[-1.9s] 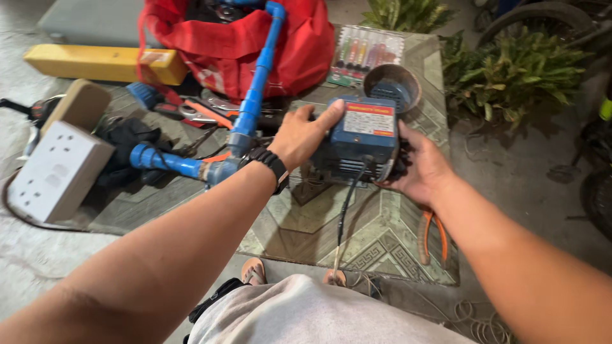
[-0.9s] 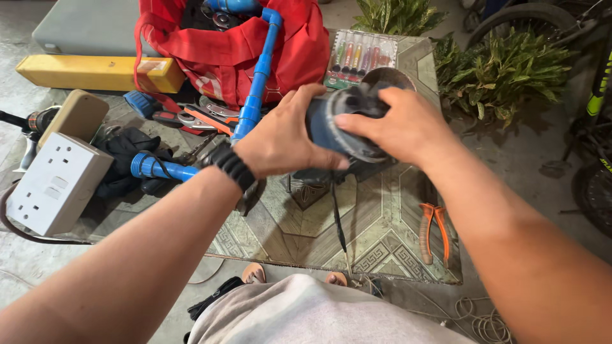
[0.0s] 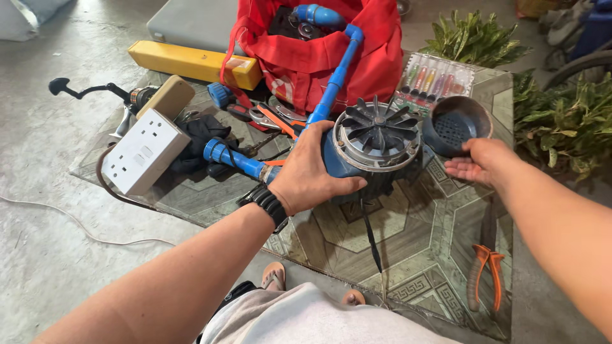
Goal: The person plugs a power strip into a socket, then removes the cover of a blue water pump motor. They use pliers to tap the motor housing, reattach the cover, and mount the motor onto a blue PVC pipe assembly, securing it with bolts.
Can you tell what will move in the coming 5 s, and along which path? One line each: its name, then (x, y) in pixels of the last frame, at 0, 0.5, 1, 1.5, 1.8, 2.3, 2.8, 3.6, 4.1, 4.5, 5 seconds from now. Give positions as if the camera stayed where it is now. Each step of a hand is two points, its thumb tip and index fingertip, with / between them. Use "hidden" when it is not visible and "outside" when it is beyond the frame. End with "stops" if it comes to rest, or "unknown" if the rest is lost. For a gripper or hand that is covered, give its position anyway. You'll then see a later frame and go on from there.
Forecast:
blue water pump motor: (368, 156) (372, 155) (373, 158) (379, 162) (374, 158) (371, 167) (364, 164) (359, 168) (364, 169) (368, 176) (374, 178)
perforated metal fan cover: (457, 125) (462, 154) (445, 188) (459, 181) (442, 115) (374, 118) (357, 124) (366, 128) (395, 126) stops
left hand: (361, 185)/(332, 123) (363, 185)/(335, 125) (363, 189)/(340, 124) (364, 191)/(340, 122) (367, 189)/(338, 123) (370, 192)/(335, 122) (368, 190)/(333, 122) (363, 191)/(332, 125) (362, 187)/(334, 123) (367, 195)/(342, 125) (363, 192)/(348, 104)
right hand: (466, 145)/(460, 150) (479, 167)/(489, 160) (438, 228)/(448, 190) (438, 190)/(473, 150) (457, 153)/(480, 60) (402, 155)/(402, 58) (385, 163)/(383, 72) (375, 167)/(375, 82) (352, 74)/(349, 35) (427, 46)/(412, 23) (466, 197)/(489, 159)

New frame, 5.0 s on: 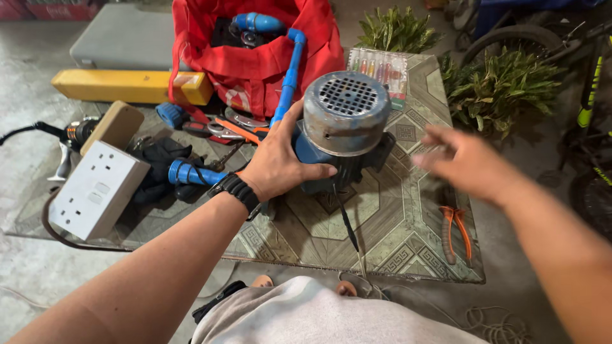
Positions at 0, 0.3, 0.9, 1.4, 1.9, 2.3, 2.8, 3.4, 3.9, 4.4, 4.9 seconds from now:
perforated metal fan cover: (346, 111) (346, 111) (346, 111) (346, 111) (346, 111) (346, 111) (346, 111) (346, 111) (346, 111) (346, 111) (345, 48)
orange-handled long-nose pliers: (452, 216) (452, 216) (459, 169) (419, 94) (419, 107) (420, 111) (402, 124) (402, 101) (432, 189) (420, 220) (420, 220)
left hand: (332, 173)/(303, 96) (330, 164)/(296, 107) (331, 161)/(303, 96) (334, 165)/(305, 95) (339, 167)/(314, 94) (340, 164)/(301, 93) (330, 162)/(302, 106) (332, 167)/(299, 110) (333, 170)/(299, 111) (334, 179)/(302, 114) (326, 180)/(295, 117)
right hand: (417, 162)/(429, 128) (418, 203)/(453, 168) (446, 177)/(443, 171) (419, 113)/(428, 97) (413, 131)/(421, 116) (411, 132)/(434, 121) (405, 135)/(411, 122) (407, 114)/(429, 120) (422, 196)/(451, 201) (379, 96)/(386, 41) (348, 92)/(321, 18)

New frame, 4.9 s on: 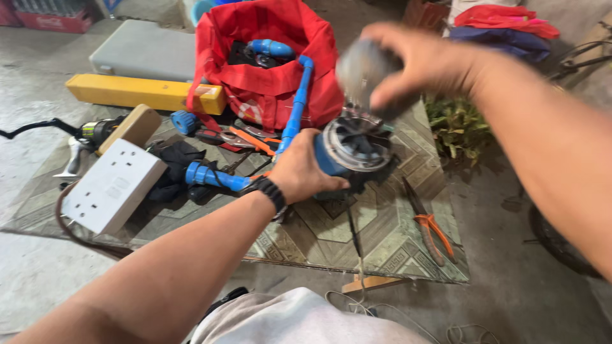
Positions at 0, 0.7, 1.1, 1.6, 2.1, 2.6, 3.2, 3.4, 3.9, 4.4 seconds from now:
blue water pump motor: (350, 159) (351, 169) (352, 172) (356, 174) (353, 172) stops
perforated metal fan cover: (375, 76) (373, 134) (368, 133) (373, 135) (369, 132) (365, 131) (368, 134) (368, 134) (380, 135) (380, 135)
right hand: (377, 108)/(355, 53) (348, 124)/(377, 87) (366, 162)/(364, 89) (375, 170)/(363, 95) (375, 166)/(365, 93) (370, 169)/(355, 91) (374, 166)/(363, 93) (370, 172)/(363, 92) (387, 123)/(402, 75) (409, 238)/(429, 219)

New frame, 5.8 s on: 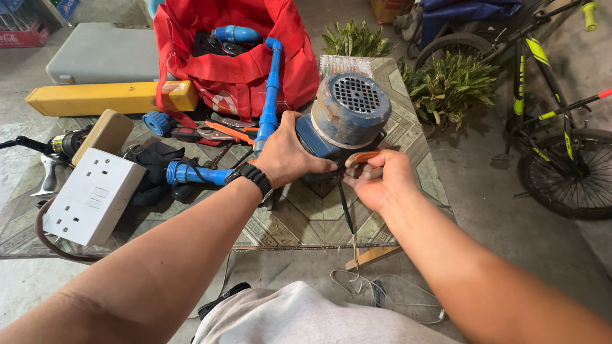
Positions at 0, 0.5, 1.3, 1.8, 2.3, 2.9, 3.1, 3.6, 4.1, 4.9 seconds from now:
perforated metal fan cover: (351, 109) (351, 109) (351, 109) (351, 109) (351, 109) (351, 109) (351, 109) (334, 109) stops
orange-handled long-nose pliers: (361, 161) (367, 160) (361, 102) (373, 94) (373, 118) (400, 184) (397, 189) stops
left hand: (333, 169)/(299, 117) (335, 166)/(303, 118) (327, 164)/(295, 119) (326, 163)/(293, 117) (325, 160)/(291, 117) (322, 164)/(292, 123) (321, 165)/(293, 122) (320, 165)/(288, 125) stops
right hand: (372, 157)/(364, 149) (378, 159)/(365, 154) (384, 129)/(381, 81) (390, 124)/(394, 68) (393, 145)/(394, 88) (391, 206)/(412, 185) (392, 135)/(408, 130) (330, 130)/(314, 72) (331, 131)/(322, 65) (325, 133)/(320, 67)

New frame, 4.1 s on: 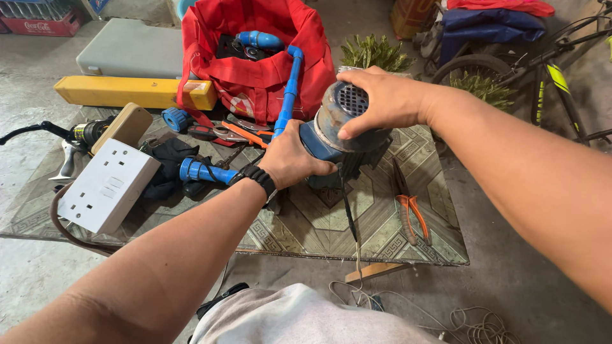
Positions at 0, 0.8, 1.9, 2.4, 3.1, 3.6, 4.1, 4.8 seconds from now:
orange-handled long-nose pliers: (406, 202) (406, 202) (406, 202) (420, 192) (411, 105) (409, 117) (440, 114) (417, 203)
left hand: (333, 171)/(302, 130) (334, 172)/(303, 129) (329, 165)/(304, 119) (320, 167)/(303, 123) (312, 169)/(301, 125) (315, 168)/(301, 124) (317, 169)/(301, 126) (321, 171)/(299, 127)
right hand: (346, 138)/(341, 74) (339, 140)/(339, 76) (402, 216)/(439, 184) (418, 206)/(421, 217) (404, 136)/(407, 93) (403, 146)/(400, 100) (416, 135)/(422, 121) (335, 133)/(340, 74)

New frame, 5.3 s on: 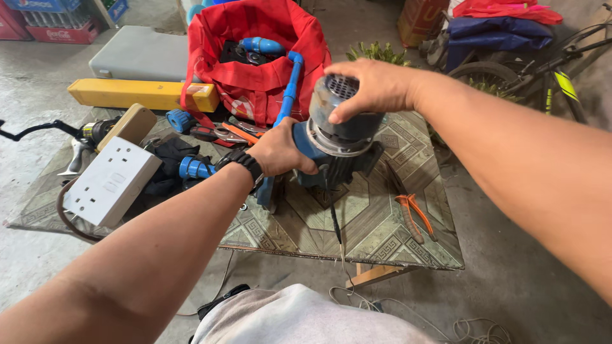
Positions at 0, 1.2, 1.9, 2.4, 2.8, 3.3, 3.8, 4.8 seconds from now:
blue water pump motor: (335, 159) (333, 158) (352, 157) (342, 160) stops
perforated metal fan cover: (344, 110) (333, 114) (375, 129) (365, 128) (364, 129) (366, 130) (360, 130) (366, 131)
orange-handled long-nose pliers: (405, 201) (405, 201) (414, 204) (455, 163) (410, 122) (411, 109) (398, 109) (403, 110)
left hand: (316, 171)/(296, 129) (324, 170)/(297, 136) (361, 179)/(329, 137) (355, 184)/(316, 126) (354, 182)/(318, 128) (353, 183)/(322, 131) (352, 182)/(323, 135) (355, 183)/(324, 137)
right hand: (338, 127)/(324, 79) (330, 141)/(323, 79) (404, 226)/(427, 202) (436, 184)/(450, 187) (407, 156)/(416, 114) (405, 140)/(425, 95) (396, 137)/(414, 95) (413, 132)/(423, 106)

